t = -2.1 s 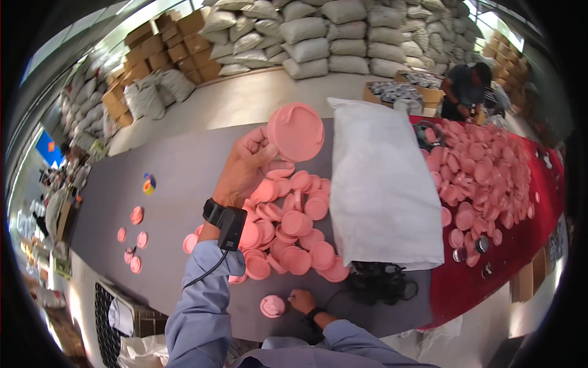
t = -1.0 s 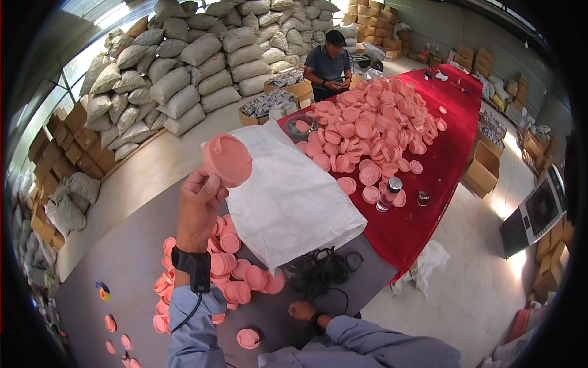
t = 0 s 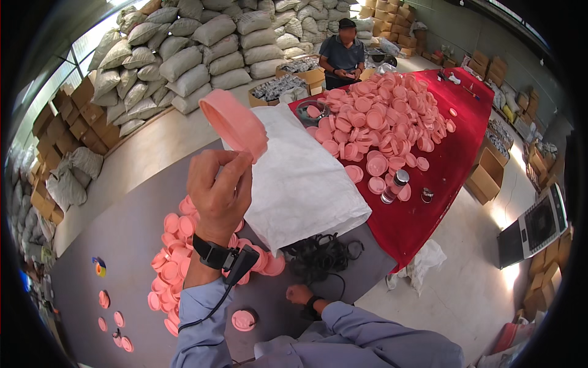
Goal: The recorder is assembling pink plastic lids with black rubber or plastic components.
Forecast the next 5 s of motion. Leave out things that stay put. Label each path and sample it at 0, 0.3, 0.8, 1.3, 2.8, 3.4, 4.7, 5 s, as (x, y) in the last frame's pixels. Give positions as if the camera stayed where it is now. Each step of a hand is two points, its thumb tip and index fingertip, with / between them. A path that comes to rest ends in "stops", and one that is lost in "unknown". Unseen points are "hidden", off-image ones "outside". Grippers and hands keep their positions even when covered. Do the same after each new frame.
pink plastic lid: (233, 124) (206, 145) (188, 187) (221, 200) (158, 326) (142, 345) (122, 333) (122, 333)
pink plastic lid: (127, 344) (127, 344) (127, 344) (127, 344) (127, 344) (127, 344) (115, 336) (112, 333)
left hand: (246, 160)/(246, 157) (220, 180)/(219, 176) (178, 204)/(187, 194) (197, 215)/(207, 200) (152, 329)/(153, 324) (146, 343)/(141, 354) (121, 335)/(123, 347) (120, 333)/(116, 342)
right hand: (288, 294)/(288, 295) (288, 295)/(289, 295) (288, 294)/(291, 294) (288, 294)/(289, 294) (291, 297)/(292, 293) (308, 291)/(308, 283) (293, 292)/(298, 290) (293, 290)/(298, 289)

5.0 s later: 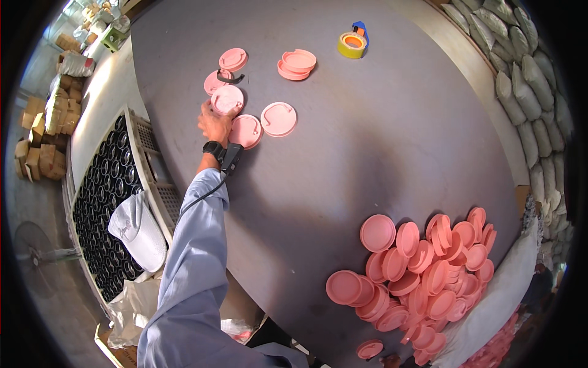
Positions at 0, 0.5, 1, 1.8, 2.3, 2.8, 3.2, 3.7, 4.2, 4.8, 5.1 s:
pink plastic lid: (227, 100) (233, 93) (377, 135) hidden hidden hidden hidden hidden hidden hidden hidden
left hand: (237, 110)/(210, 103) (230, 104)/(216, 93) (349, 143)/(341, 109) (482, 367)/(487, 357) outside outside outside (404, 367)/(408, 364) (404, 367)/(407, 364) (404, 367)/(408, 364) outside/(411, 367)
right hand: (389, 353)/(388, 353) (389, 352)/(387, 351) (376, 356)/(385, 355) outside outside unknown

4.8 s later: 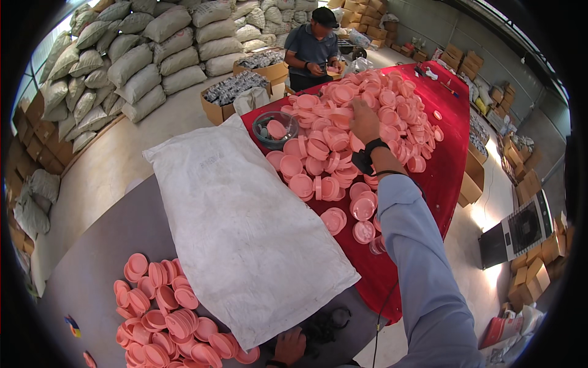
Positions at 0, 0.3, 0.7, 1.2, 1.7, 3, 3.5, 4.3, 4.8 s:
pink plastic lid: hidden (318, 128) (258, 224) outside outside hidden hidden hidden hidden
left hand: (303, 341)/(301, 335) (304, 340)/(301, 337) (296, 340)/(296, 336) outside/(241, 364) outside outside outside outside outside
right hand: (352, 115)/(351, 105) (329, 128)/(324, 116) (276, 205)/(266, 197) outside outside outside outside outside outside

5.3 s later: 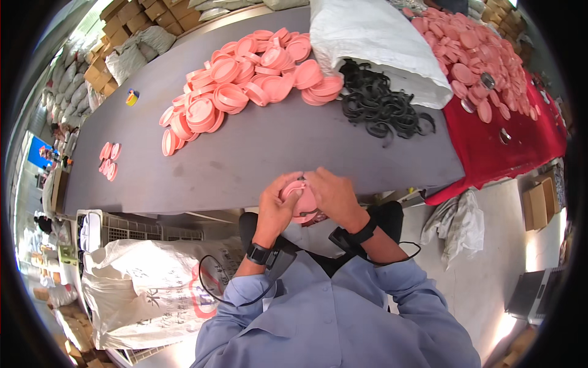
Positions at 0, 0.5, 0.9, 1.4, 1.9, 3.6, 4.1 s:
pink plastic lid: (300, 200) (299, 239) (288, 256) (307, 240) (306, 250) (307, 233) (333, 215)
black curved lid handle: (306, 182) (307, 221) (298, 236) (315, 223) (306, 235) hidden (337, 212)
left hand: (298, 189)/(298, 175) (297, 229)/(301, 220) (281, 240)/(284, 233) (301, 225)/(304, 223) (296, 240)/(297, 239) (306, 231)/(303, 218) (259, 308)/(258, 304)
right hand: (312, 183)/(308, 175) (315, 225)/(311, 218) (305, 270)/(301, 267) (315, 254)/(314, 250) (313, 253)/(314, 249) (308, 247)/(304, 231) (340, 227)/(341, 211)

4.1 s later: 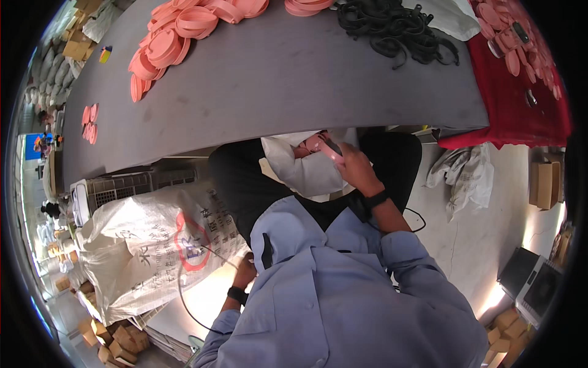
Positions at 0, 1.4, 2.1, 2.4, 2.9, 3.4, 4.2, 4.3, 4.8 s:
pink plastic lid: hidden hidden hidden hidden hidden hidden (188, 71) (188, 71) (181, 87)
heap of pink lids: (188, 26) (188, 26) (188, 26) (188, 26) (188, 26) (196, 11) (228, 13) stops
left hand: (251, 256)/(250, 251) (260, 294)/(264, 293) (249, 291)/(255, 287) (224, 148)/(230, 139) (124, 82)/(121, 87) (154, 55)/(151, 56) (182, 78)/(179, 73) (198, 85)/(189, 77) (171, 94)/(179, 100)
right hand: (336, 164)/(338, 145) (375, 272)/(372, 266) (391, 255)/(391, 254) (394, 132)/(388, 124) outside (271, 37)/(268, 25) (395, 61)/(402, 41) (396, 62)/(402, 46) (404, 62)/(403, 47)

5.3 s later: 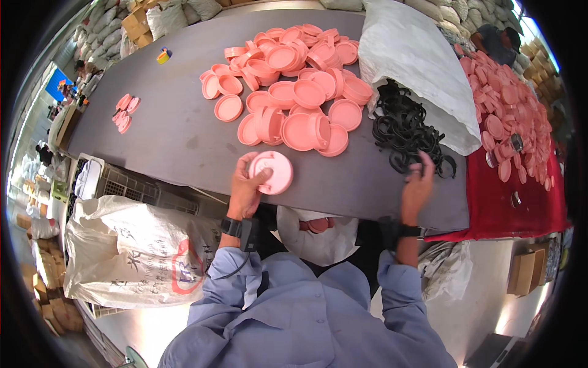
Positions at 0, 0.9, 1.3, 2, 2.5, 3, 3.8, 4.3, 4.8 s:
pink plastic lid: (271, 172) (304, 212) (304, 209) (291, 237) (296, 246) (311, 244) hidden hidden hidden
black curved lid handle: hidden (325, 208) (314, 196) (300, 231) (298, 247) (319, 238) hidden hidden hidden
left hand: (269, 169)/(261, 154) (305, 198)/(310, 189) (302, 191)/(307, 186) (288, 232)/(289, 221) (298, 245)/(302, 234) (310, 236)/(307, 227) (260, 226)/(262, 227) (281, 218)/(272, 224) (276, 229)/(275, 223)
right hand: (413, 171)/(418, 154) (324, 215)/(324, 198) (310, 229)/(308, 226) (294, 248)/(302, 232) (299, 259)/(306, 240) (318, 253)/(318, 233) (373, 245)/(382, 242) (367, 212)/(374, 205) (341, 212)/(345, 193)

